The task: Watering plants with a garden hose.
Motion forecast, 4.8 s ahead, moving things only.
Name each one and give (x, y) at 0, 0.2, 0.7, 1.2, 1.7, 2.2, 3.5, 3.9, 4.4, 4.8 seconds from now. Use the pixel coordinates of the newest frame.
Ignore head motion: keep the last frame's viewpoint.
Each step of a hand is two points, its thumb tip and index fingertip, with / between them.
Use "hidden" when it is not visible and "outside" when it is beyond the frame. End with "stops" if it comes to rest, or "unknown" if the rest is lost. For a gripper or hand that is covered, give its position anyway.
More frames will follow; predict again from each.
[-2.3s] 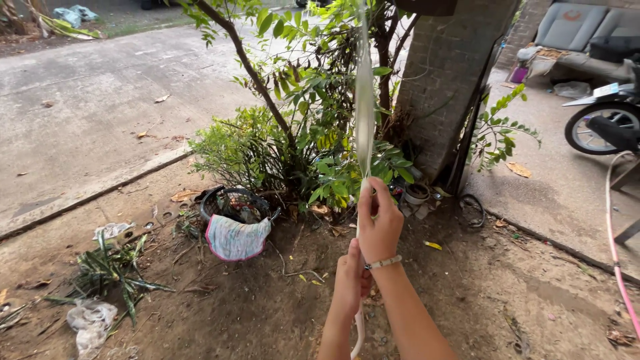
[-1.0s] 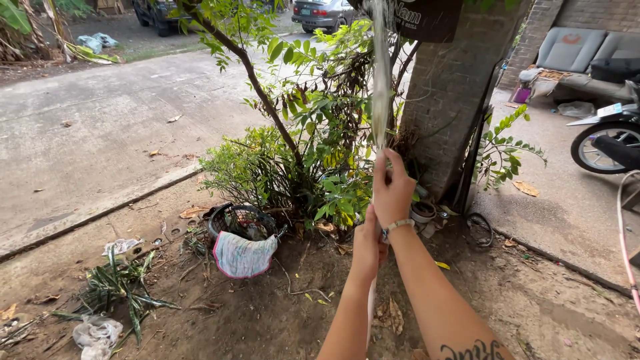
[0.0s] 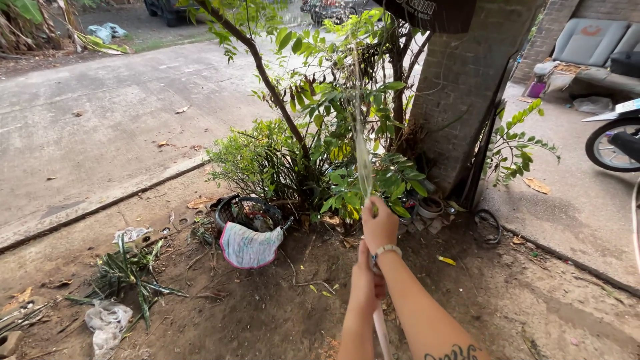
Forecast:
pale pink garden hose: (380, 322) (388, 342) (387, 346) (380, 333) (387, 287) (406, 339) outside outside (387, 355) outside
left hand: (358, 243)/(367, 276) (365, 265)/(378, 294) (365, 262)/(377, 297) (365, 256)/(382, 275) (380, 206)/(401, 222) (382, 252)/(402, 265) (400, 278)/(412, 306) (376, 275)/(400, 290) (348, 277)/(378, 290) (363, 288)/(391, 307)
right hand: (367, 202)/(365, 201) (373, 230)/(374, 229) (377, 215)/(377, 213) (374, 207)/(376, 199) (393, 156)/(395, 148) (384, 210)/(384, 207) (408, 241)/(411, 236) (375, 238)/(377, 233) (345, 241)/(346, 238) (363, 255)/(364, 253)

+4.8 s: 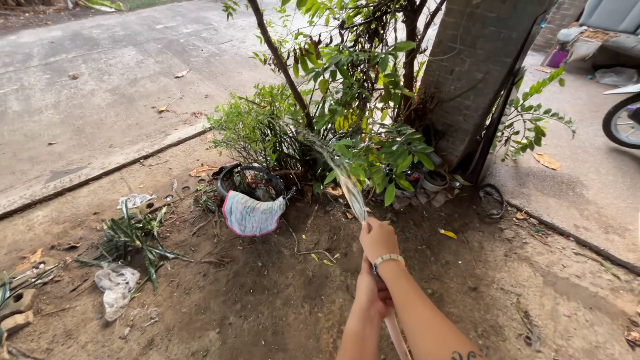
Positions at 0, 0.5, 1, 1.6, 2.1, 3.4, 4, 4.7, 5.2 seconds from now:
pale pink garden hose: (393, 328) (390, 320) (393, 324) (396, 311) (330, 278) (306, 337) (336, 308) (381, 255) (393, 228)
left hand: (362, 254)/(389, 273) (352, 249)/(376, 243) (356, 257)/(380, 250) (373, 269)/(399, 280) (341, 295)/(360, 283) (253, 288)/(279, 293) (297, 240)/(326, 254) (379, 179)/(385, 205) (359, 180)/(357, 186)
right hand: (363, 222)/(364, 220) (345, 212)/(345, 207) (347, 225)/(347, 220) (373, 239)/(374, 238) (328, 277)/(328, 276) (244, 261)/(246, 262) (296, 201)/(297, 203) (385, 152)/(394, 139) (392, 143)/(398, 134)

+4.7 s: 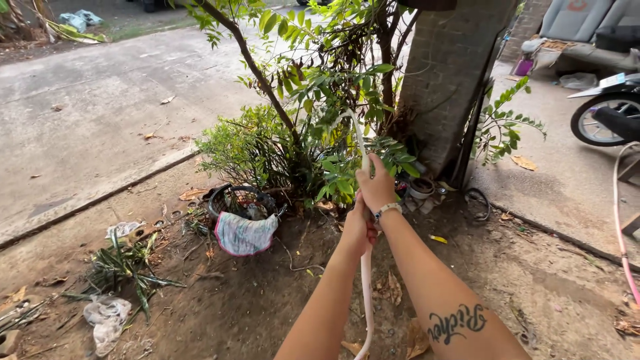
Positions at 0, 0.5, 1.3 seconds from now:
pale pink garden hose: (366, 268) (375, 240) (386, 241)
left hand: (358, 193)/(366, 219) (341, 196)/(340, 202) (299, 149)/(303, 159)
right hand: (362, 167)/(370, 155) (368, 158)/(373, 150) (383, 165)/(383, 161)

